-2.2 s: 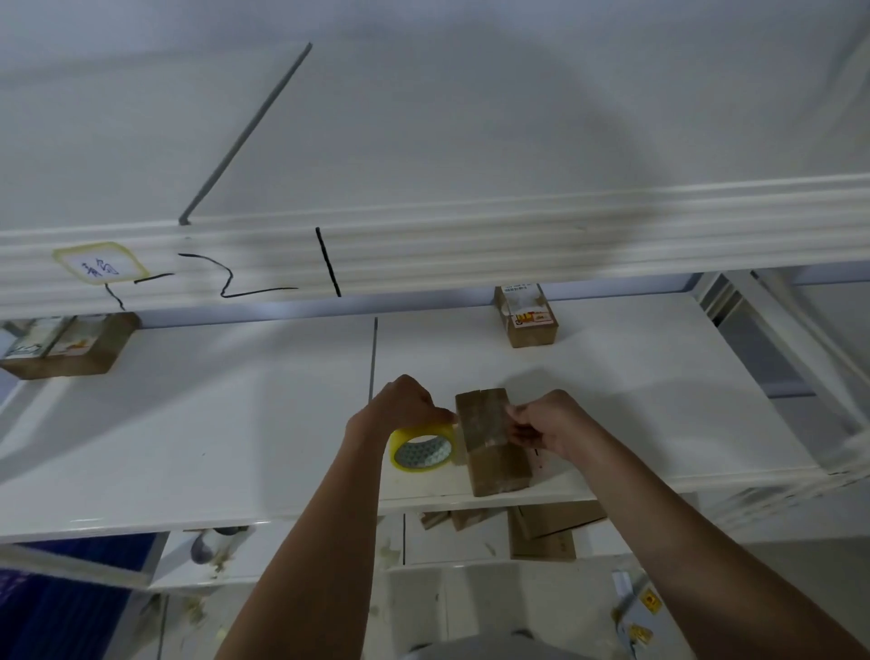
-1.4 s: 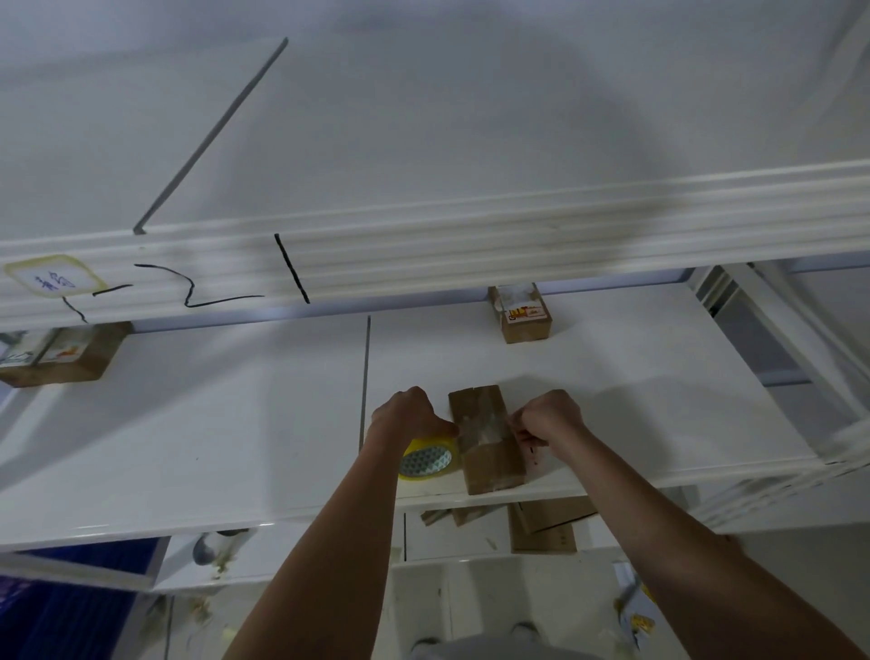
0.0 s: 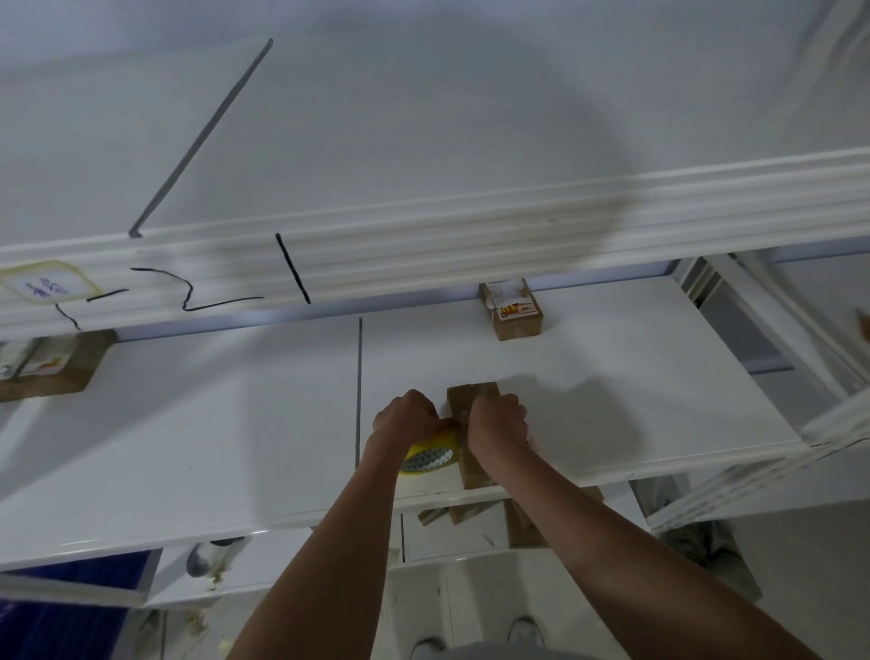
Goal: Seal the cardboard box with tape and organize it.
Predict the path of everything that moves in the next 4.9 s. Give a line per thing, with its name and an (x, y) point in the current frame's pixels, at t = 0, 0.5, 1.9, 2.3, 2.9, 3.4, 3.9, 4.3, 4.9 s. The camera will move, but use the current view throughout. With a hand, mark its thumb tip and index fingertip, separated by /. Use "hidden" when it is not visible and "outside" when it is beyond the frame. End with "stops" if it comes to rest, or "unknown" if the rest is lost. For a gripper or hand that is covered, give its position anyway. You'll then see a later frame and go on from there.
yellow tape roll: (430, 453) (420, 446) (396, 445) (390, 442) (408, 453) (427, 450) (423, 444) (413, 449) (427, 455)
brown cardboard box with shipping label: (477, 434) (475, 433) (473, 428) (460, 424) (461, 437) (471, 436) stops
left hand: (460, 418)/(433, 429) (434, 422)/(418, 426) (416, 418)/(394, 424) (418, 409)/(393, 415) (433, 419)/(410, 413) (453, 418)/(428, 416) (435, 422)/(420, 424) (438, 417)/(414, 416) (451, 430)/(422, 427)
right hand: (466, 418)/(486, 409) (475, 433)/(490, 422) (456, 423)/(478, 407) (451, 415)/(471, 424) (459, 426)/(474, 436) (474, 426)/(481, 396) (461, 423)/(483, 381) (447, 422)/(481, 380) (451, 426)/(482, 386)

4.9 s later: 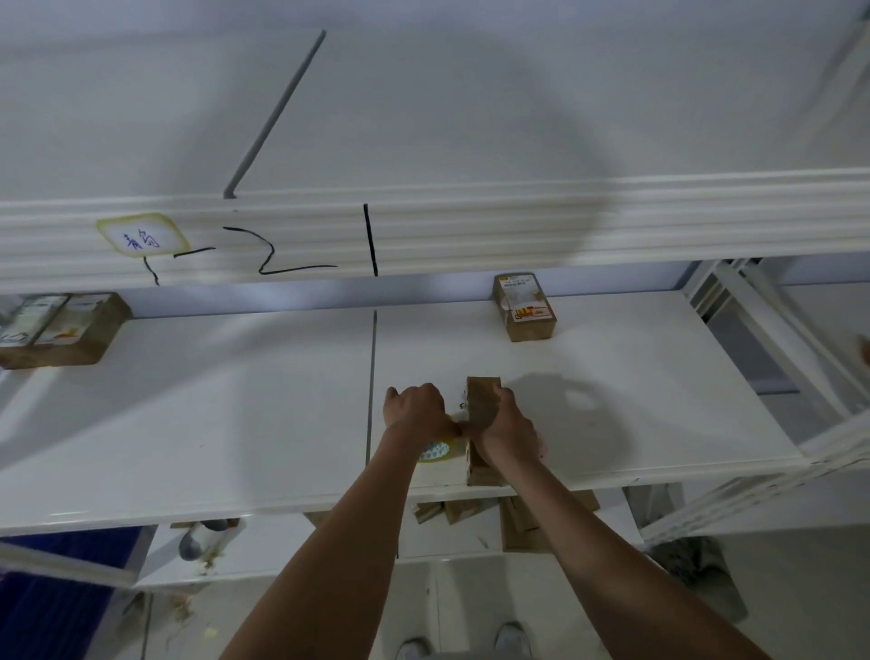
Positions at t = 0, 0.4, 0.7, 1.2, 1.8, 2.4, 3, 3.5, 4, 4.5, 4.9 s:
yellow tape roll: (439, 448) (434, 438) (413, 434) (406, 437) (408, 432) (389, 424) (408, 423) (410, 427) (412, 427) (398, 423) (413, 421)
brown cardboard box with shipping label: (484, 430) (488, 426) (486, 421) (470, 407) (470, 415) (474, 398) (473, 396) (469, 407) (476, 402) (469, 386) (471, 390)
left hand: (464, 424)/(435, 420) (454, 418)/(422, 428) (440, 409)/(411, 415) (446, 411)/(410, 419) (437, 411)/(410, 412) (425, 399)/(390, 413) (437, 398)/(421, 410) (438, 400)/(421, 413) (425, 403)/(404, 414) (432, 392)/(404, 400) (444, 389)/(422, 393)
right hand: (465, 419)/(497, 383) (473, 412)/(506, 382) (475, 409)/(500, 379) (476, 403)/(491, 371) (454, 419)/(477, 395) (465, 403)/(476, 376) (476, 378)/(467, 392) (437, 408)/(476, 387) (456, 409)/(477, 385) (462, 392)/(474, 371) (468, 380)/(455, 387)

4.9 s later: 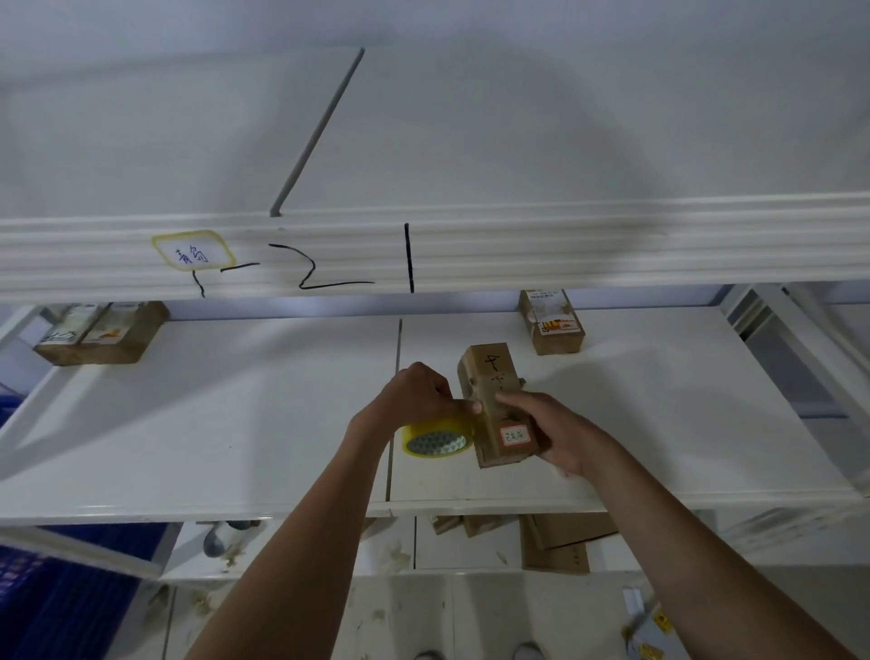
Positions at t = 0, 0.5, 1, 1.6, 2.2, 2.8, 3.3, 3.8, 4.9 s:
yellow tape roll: (436, 433) (451, 442) (413, 436) (428, 437) (428, 444) (441, 439) (419, 442) (442, 429) (429, 439)
brown cardboard box with shipping label: (496, 404) (507, 422) (497, 407) (498, 414) (494, 436) (504, 432) (503, 416) (503, 410) (509, 416)
left hand: (469, 401)/(447, 405) (468, 419)/(446, 428) (453, 412)/(419, 421) (465, 410)/(436, 421) (466, 425)/(440, 428) (457, 412)/(435, 426) (462, 413)/(422, 425) (470, 403)/(450, 410) (470, 418)/(436, 423)
right hand: (494, 394)/(481, 400) (494, 426)/(504, 420) (495, 410)/(499, 403) (514, 407)/(493, 412) (479, 418)/(493, 443) (481, 420)/(506, 428) (490, 416)/(500, 419) (480, 409)/(479, 409) (503, 419)/(501, 406)

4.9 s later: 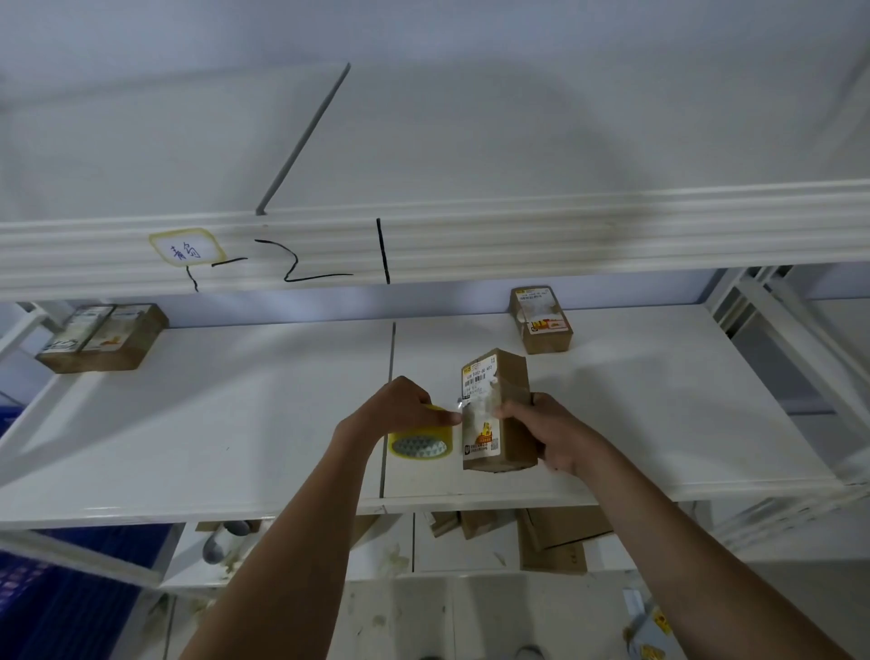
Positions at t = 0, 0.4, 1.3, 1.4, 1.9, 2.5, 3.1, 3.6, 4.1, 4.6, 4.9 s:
yellow tape roll: (420, 435) (420, 442) (410, 440) (418, 441) (430, 450) (449, 446) (418, 441) (430, 432) (430, 431) (424, 430) (396, 430)
left hand: (459, 414)/(427, 419) (458, 418)/(433, 425) (450, 411)/(416, 422) (456, 413)/(424, 425) (468, 415)/(445, 425) (461, 422)/(440, 440) (452, 414)/(424, 426) (469, 407)/(438, 415) (466, 410)/(437, 410) (438, 401)/(417, 413) (437, 402)/(400, 413)
right hand: (490, 413)/(489, 402) (482, 401)/(471, 399) (497, 411)/(494, 394) (497, 406)/(485, 396) (475, 402)/(480, 408) (479, 420)/(490, 411) (487, 411)/(490, 403) (495, 405)/(479, 403) (462, 411)/(480, 396) (489, 402)/(496, 395) (486, 398)/(486, 392)

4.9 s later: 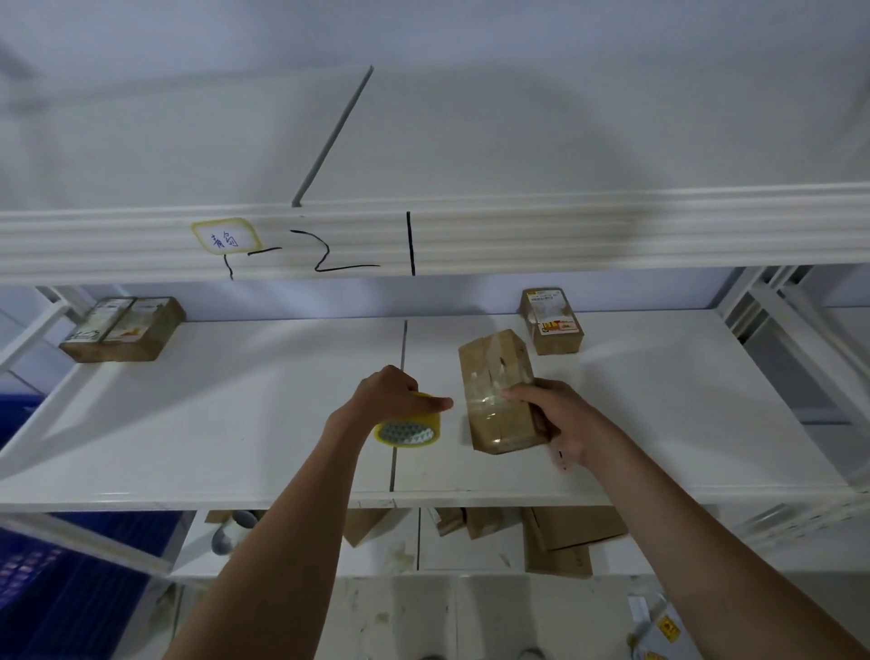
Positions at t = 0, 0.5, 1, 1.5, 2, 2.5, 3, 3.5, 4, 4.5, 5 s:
yellow tape roll: (408, 425) (411, 448) (427, 458) (431, 458) (422, 455) (414, 450) stops
brown cardboard box with shipping label: (500, 392) (495, 433) (500, 441) (487, 443) stops
small pink cutter: (560, 460) (552, 451) (546, 443) (540, 435) (556, 451) (468, 412) (465, 430) (459, 432) (461, 435) (466, 442) (487, 427)
left hand: (449, 398)/(412, 408) (452, 427)/(412, 427) (466, 440)/(429, 425) (469, 440)/(434, 421) (461, 431)/(428, 424) (439, 423)/(429, 428) (437, 425)/(429, 430) (437, 417)/(443, 427) (440, 417)/(443, 427) (439, 418)/(443, 426) (450, 432)/(445, 433)
right hand: (498, 394)/(498, 389) (497, 426)/(499, 438) (510, 440)/(521, 451) (526, 420)/(538, 442) (553, 452)/(558, 442) (458, 418)/(460, 403) (453, 433)/(455, 418) (453, 432)/(455, 417) (454, 437)/(453, 424) (457, 442)/(452, 430) (482, 425)/(480, 420)

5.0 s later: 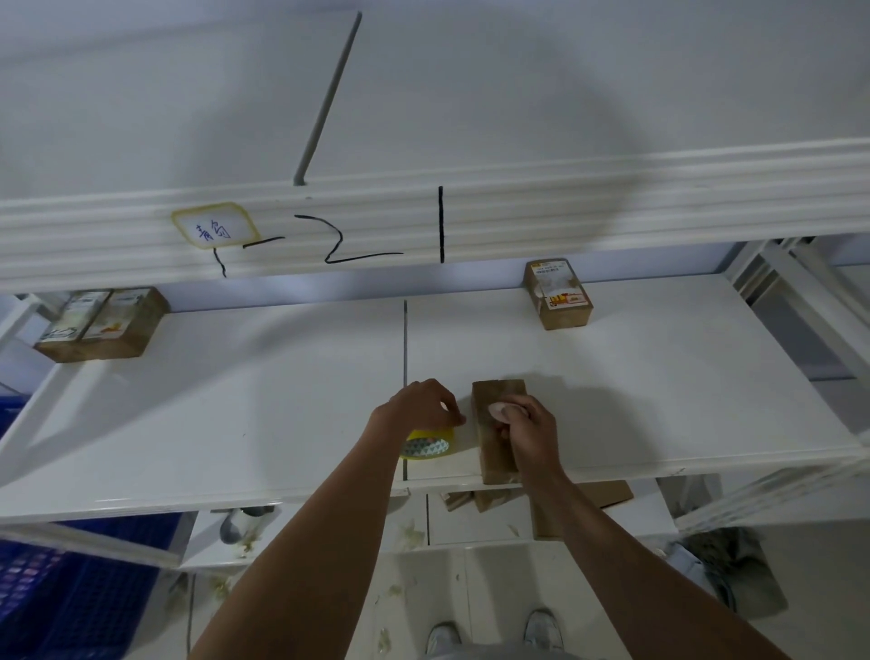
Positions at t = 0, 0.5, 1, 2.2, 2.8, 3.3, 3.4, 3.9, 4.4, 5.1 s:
yellow tape roll: (427, 441) (423, 454) (422, 457) (417, 468) (391, 442) (432, 453) (432, 454) (427, 450) (409, 453) (383, 524)
brown cardboard box with shipping label: (499, 430) (499, 430) (499, 430) (493, 434) (485, 439) (489, 447) stops
small pink cutter: (503, 411) (498, 412) (484, 404) (478, 414) (482, 404) (564, 423) (561, 423) (554, 427) (546, 432) (546, 432)
left hand: (463, 417)/(457, 417) (459, 418)/(454, 422) (455, 418)/(450, 422) (443, 427)/(440, 429) (393, 400)/(402, 399) (425, 407)/(434, 409) (428, 408)/(436, 411) (419, 401)/(427, 404) (411, 449)/(408, 421) (396, 492)/(377, 490)
right hand: (497, 409)/(494, 404) (490, 407)/(489, 399) (484, 406)/(481, 397) (486, 413)/(481, 406) (475, 402)/(484, 394) (556, 420)/(557, 429) (550, 416)/(562, 432) (425, 408)/(430, 412) (423, 411)/(422, 414) (409, 454)/(401, 462)

